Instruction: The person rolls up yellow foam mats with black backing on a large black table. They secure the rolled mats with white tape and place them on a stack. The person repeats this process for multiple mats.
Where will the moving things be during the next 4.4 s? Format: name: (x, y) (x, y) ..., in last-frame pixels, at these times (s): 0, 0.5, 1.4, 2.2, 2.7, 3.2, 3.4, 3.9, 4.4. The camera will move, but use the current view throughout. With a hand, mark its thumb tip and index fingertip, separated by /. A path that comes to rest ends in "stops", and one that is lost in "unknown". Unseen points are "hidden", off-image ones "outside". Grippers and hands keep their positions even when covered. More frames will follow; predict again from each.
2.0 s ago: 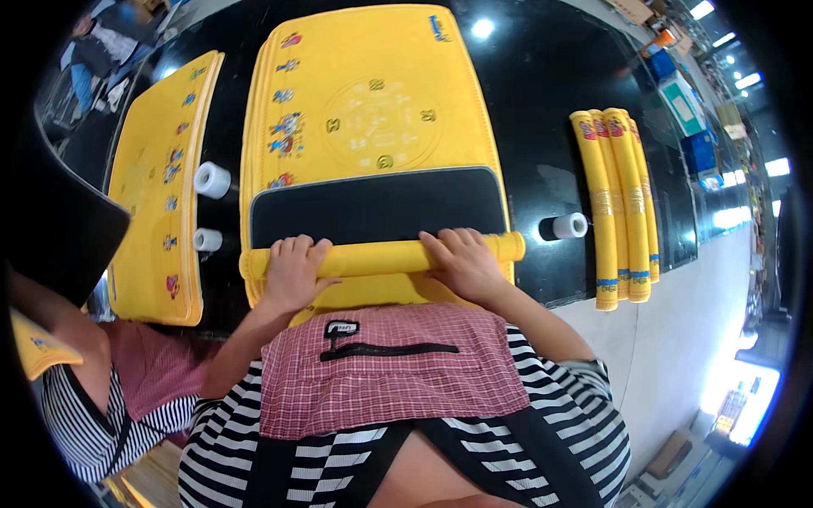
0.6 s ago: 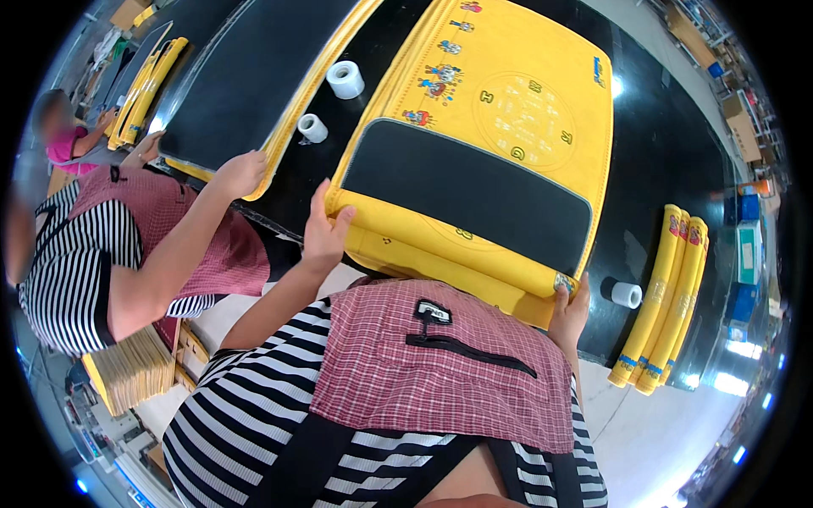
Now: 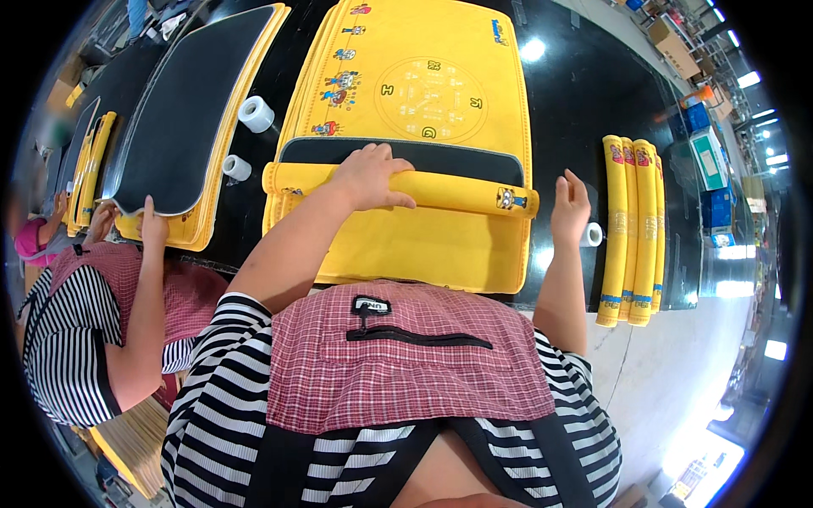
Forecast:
yellow foam mat with black backing: (404, 184) (405, 179) (392, 218) (404, 217) (399, 214) (396, 218) (398, 216) stops
left hand: (411, 208)/(407, 168) (410, 209)/(403, 173) (364, 243)/(362, 206) (403, 254)/(415, 204) (410, 244)/(421, 205) (406, 236)/(420, 208) (410, 241)/(421, 207) stops
right hand: (556, 178)/(563, 172) (486, 214)/(500, 181) (493, 267)/(510, 236) (502, 238)/(515, 217) (499, 230)/(512, 207) (500, 230)/(513, 208) (501, 228)/(514, 208) (504, 233)/(515, 211) (500, 233)/(516, 214)

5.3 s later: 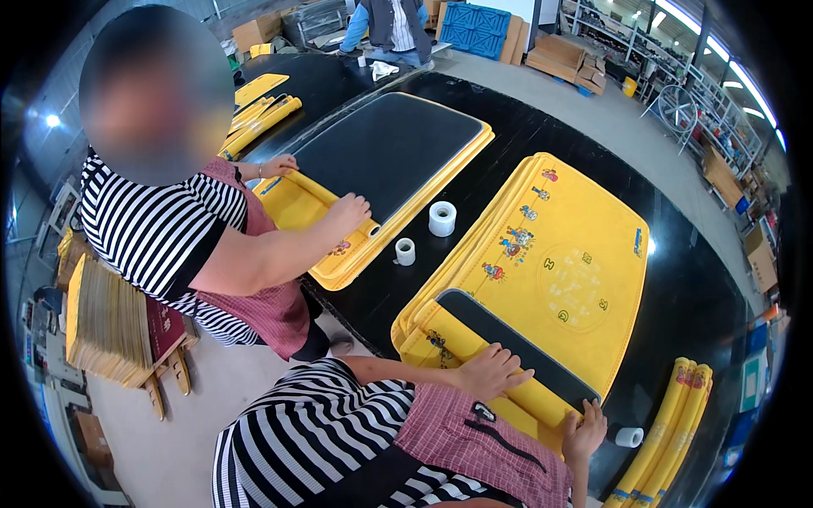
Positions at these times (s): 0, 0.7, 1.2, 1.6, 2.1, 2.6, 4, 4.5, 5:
right hand: (572, 413)/(588, 405) (572, 416)/(587, 405) (573, 419)/(588, 409) (573, 415)/(588, 405) (574, 410)/(588, 402) (576, 410)/(588, 402) (589, 356)/(569, 336) (566, 367)/(541, 314) (565, 349)/(569, 319)

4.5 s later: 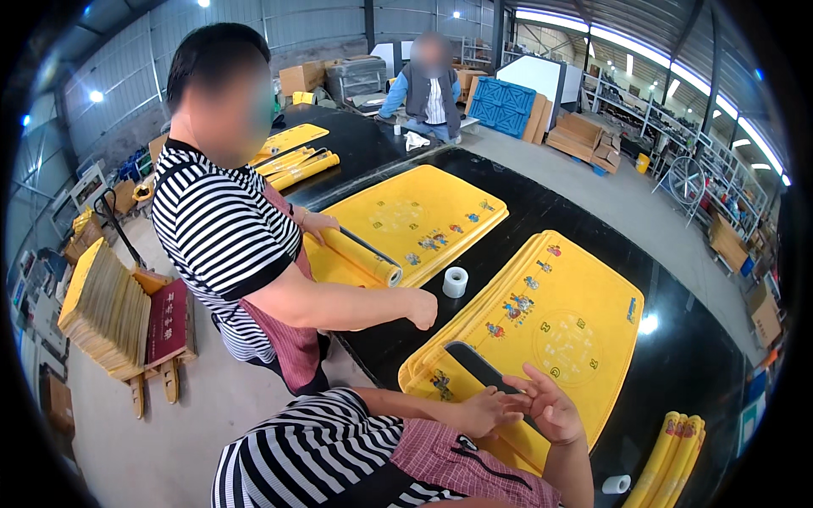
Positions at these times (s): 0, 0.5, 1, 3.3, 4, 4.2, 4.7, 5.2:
yellow foam mat with black backing: (502, 409) (501, 409) (501, 408) (504, 409) (497, 407) (504, 410) (493, 408) (485, 396)
white tape roll: (616, 485) (616, 485) (616, 485) (616, 485) (616, 485) (616, 485) (622, 448) (537, 409)
left hand: (498, 436)/(522, 415) (495, 438)/(519, 417) (495, 438)/(520, 415) (497, 437)/(519, 416) (471, 415)/(497, 392) (476, 416)/(505, 393) (482, 426)/(505, 402) (487, 428)/(509, 400)
right hand: (551, 402)/(532, 361) (553, 396)/(559, 373) (545, 407)/(567, 388) (526, 428)/(538, 405) (648, 466)/(659, 464) (643, 452)/(646, 461) (621, 446)/(621, 438) (543, 401)/(545, 402)

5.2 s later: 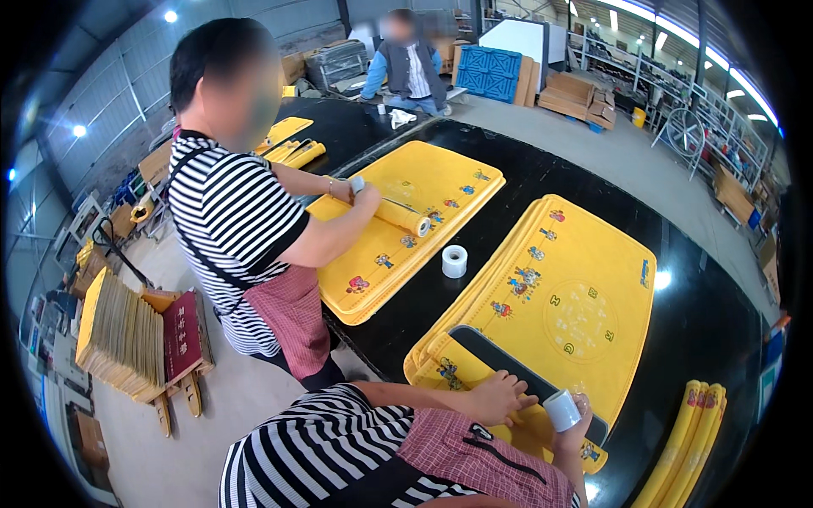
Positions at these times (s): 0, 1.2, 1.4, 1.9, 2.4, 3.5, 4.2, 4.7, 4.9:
yellow foam mat with black backing: (512, 392) (518, 396) (520, 400) (519, 411) (510, 406) (515, 398) (518, 396) (529, 393) (534, 377)
white tape roll: (561, 410) (554, 410) (549, 405) (527, 428) (508, 435) (515, 427) (530, 413) (534, 421) (524, 416)
left hand: (511, 425)/(535, 398) (511, 430)/(534, 395) (525, 416)/(544, 379) (542, 385)/(538, 384) (536, 393)/(541, 390) (534, 400)/(538, 399) (525, 387)/(531, 382) (513, 404)/(533, 376) (518, 396)/(539, 369)
right hand: (568, 401)/(570, 402) (573, 396)/(562, 393) (559, 389)/(573, 369) (514, 415)/(581, 386) (508, 425)/(547, 387) (518, 425)/(556, 385) (526, 413)/(555, 379) (539, 414)/(542, 404) (530, 410)/(538, 395)

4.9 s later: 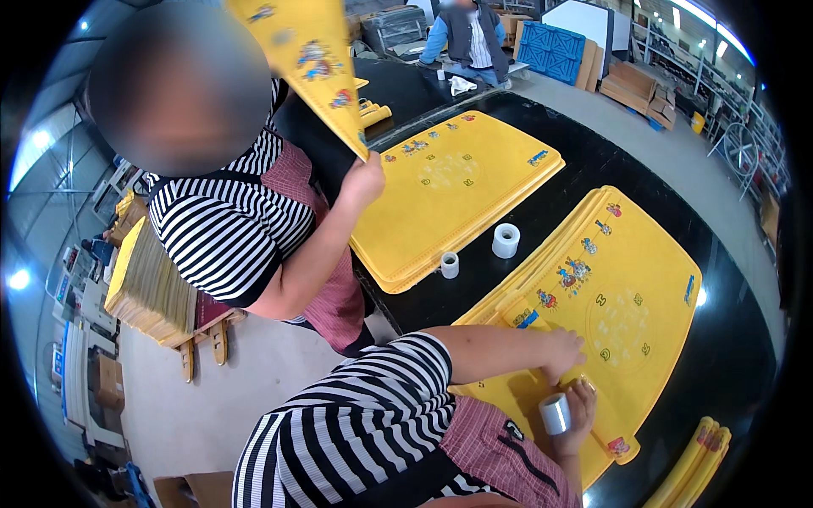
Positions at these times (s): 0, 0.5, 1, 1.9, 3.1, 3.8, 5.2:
yellow foam mat with black backing: (569, 371) (584, 369) (593, 364) (594, 361) (611, 362) (635, 320) outside
white tape roll: (556, 414) (613, 363) (614, 378) (621, 367) (634, 354) (629, 341) outside
left hand: (551, 387)/(574, 362) (570, 380)/(591, 348) (574, 368)/(589, 352) (584, 370)/(593, 361) (588, 361)/(587, 351) (607, 324)/(621, 309) (509, 405)/(523, 399)
right hand: (560, 404)/(570, 391) (611, 357)/(611, 359) (610, 368)/(613, 357) (619, 366)/(617, 361) (621, 349)/(625, 338) (617, 343)/(622, 328) outside

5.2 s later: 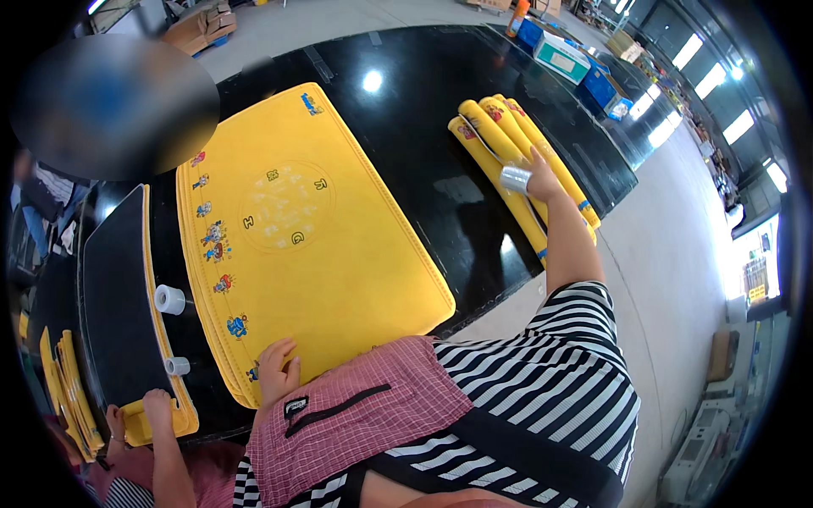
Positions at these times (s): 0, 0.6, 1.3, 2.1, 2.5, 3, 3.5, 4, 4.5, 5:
yellow foam mat with black backing: (526, 168) (518, 187) stops
white tape roll: (516, 179) (478, 223) (485, 214) stops
yellow foam mat with black backing: (305, 235) (305, 235) (293, 233) (305, 228) (311, 225) (308, 224) (292, 134) (283, 183) (317, 227) (297, 233)
left hand: (296, 361)/(291, 346) (268, 383)/(248, 368) (262, 364)/(246, 351) (300, 374)/(270, 359) (305, 381)/(288, 364) (333, 371)/(317, 351) (276, 241)/(265, 229) (215, 329)/(216, 324) (279, 396)/(280, 392) (266, 396)/(256, 393)
right hand: (520, 177)/(521, 163) (484, 214)/(479, 211) (332, 301)/(319, 282) (242, 344)/(224, 314) (250, 348)/(234, 326) (216, 335)/(201, 322) (210, 26)/(204, 31) (398, 191)/(379, 178) (438, 271)/(426, 254) (450, 291)/(434, 302)

